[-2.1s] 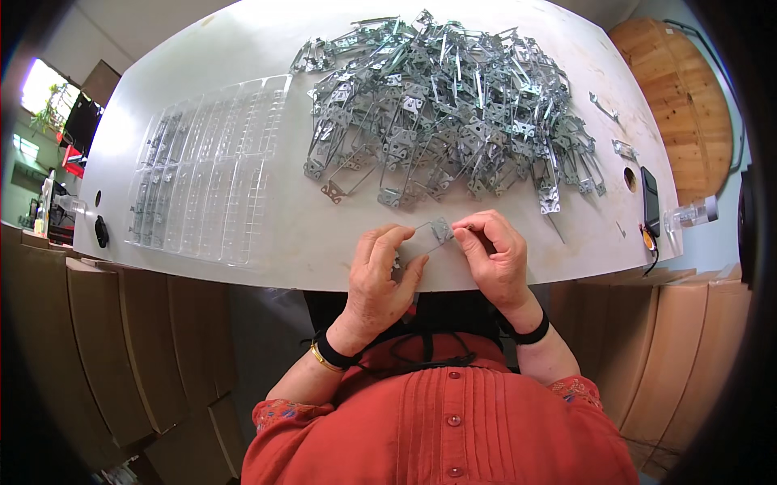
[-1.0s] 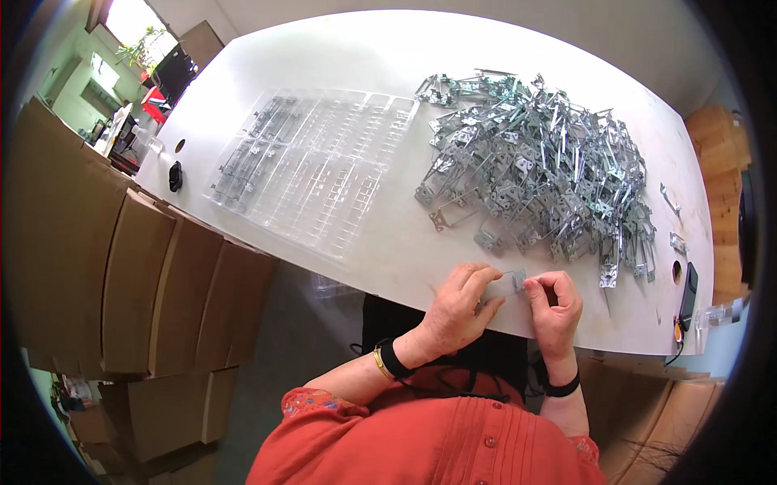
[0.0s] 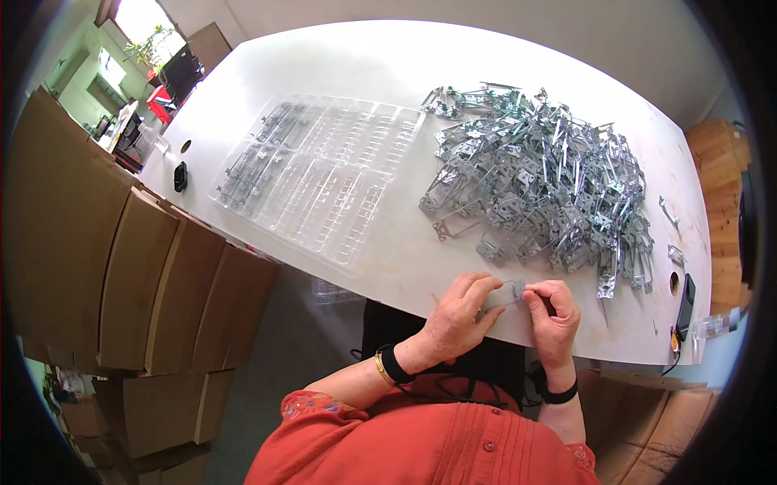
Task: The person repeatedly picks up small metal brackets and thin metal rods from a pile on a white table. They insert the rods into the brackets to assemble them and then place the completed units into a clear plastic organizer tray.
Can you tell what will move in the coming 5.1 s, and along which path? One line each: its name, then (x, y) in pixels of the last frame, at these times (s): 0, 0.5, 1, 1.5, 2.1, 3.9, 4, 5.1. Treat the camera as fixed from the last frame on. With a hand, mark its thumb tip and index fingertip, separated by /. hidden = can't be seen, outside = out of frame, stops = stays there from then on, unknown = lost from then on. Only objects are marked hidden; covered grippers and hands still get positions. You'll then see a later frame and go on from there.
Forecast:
thin metal rod: hidden (531, 294) (526, 295) (522, 297) hidden (511, 317) (511, 317) hidden
left hand: (498, 309)/(499, 281) (493, 309)/(495, 284) (494, 307)/(496, 282) (494, 309)/(497, 283) (494, 307)/(497, 283) (481, 281)/(479, 255) (484, 282)/(481, 256) (511, 319)/(514, 295)
right hand: (528, 293)/(533, 291) (538, 292)/(543, 288) (531, 292)/(538, 290) (526, 293)/(533, 292) (534, 290)/(538, 292) (515, 315)/(518, 312) (515, 315)/(518, 312) (527, 302)/(528, 299)

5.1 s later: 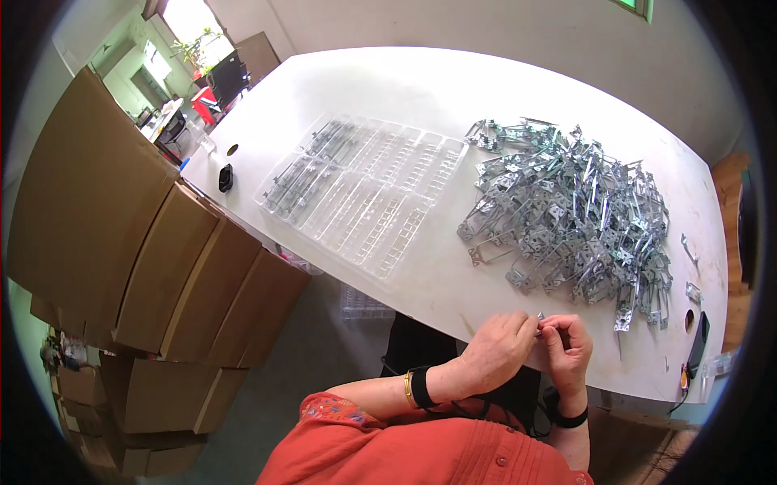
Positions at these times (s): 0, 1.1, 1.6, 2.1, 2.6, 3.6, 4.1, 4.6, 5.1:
metal bracket with wire loop: (538, 321) (516, 327) (520, 334) (528, 328) stops
left hand: (530, 344)/(534, 322) (505, 345)/(517, 313) (507, 339)/(514, 324) (514, 324)/(521, 309) (504, 339)/(521, 312) (505, 338)/(524, 315) (511, 321)/(518, 317) (512, 318)/(521, 314) (517, 312)/(524, 310)
right hand: (546, 328)/(547, 326) (560, 321)/(561, 313) (547, 322)/(549, 316) (552, 320)/(554, 315) stops

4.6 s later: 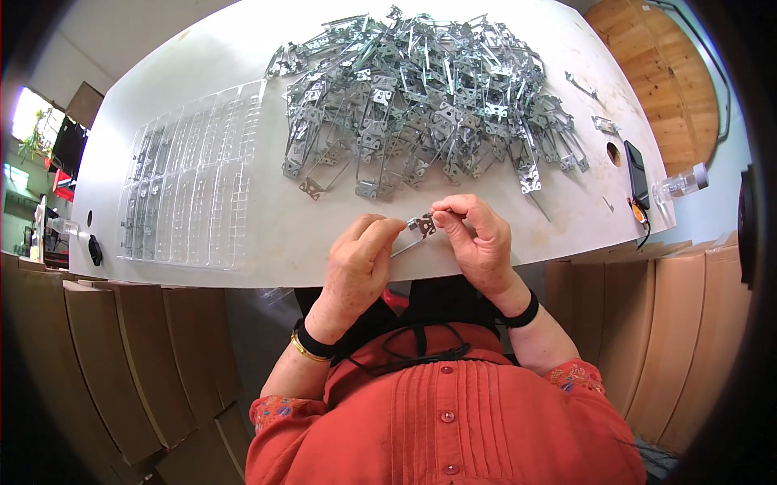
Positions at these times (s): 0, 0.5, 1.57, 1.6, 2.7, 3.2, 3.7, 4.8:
left hand: (391, 234)/(399, 225) (392, 225)/(399, 219) (409, 255)/(406, 223) stops

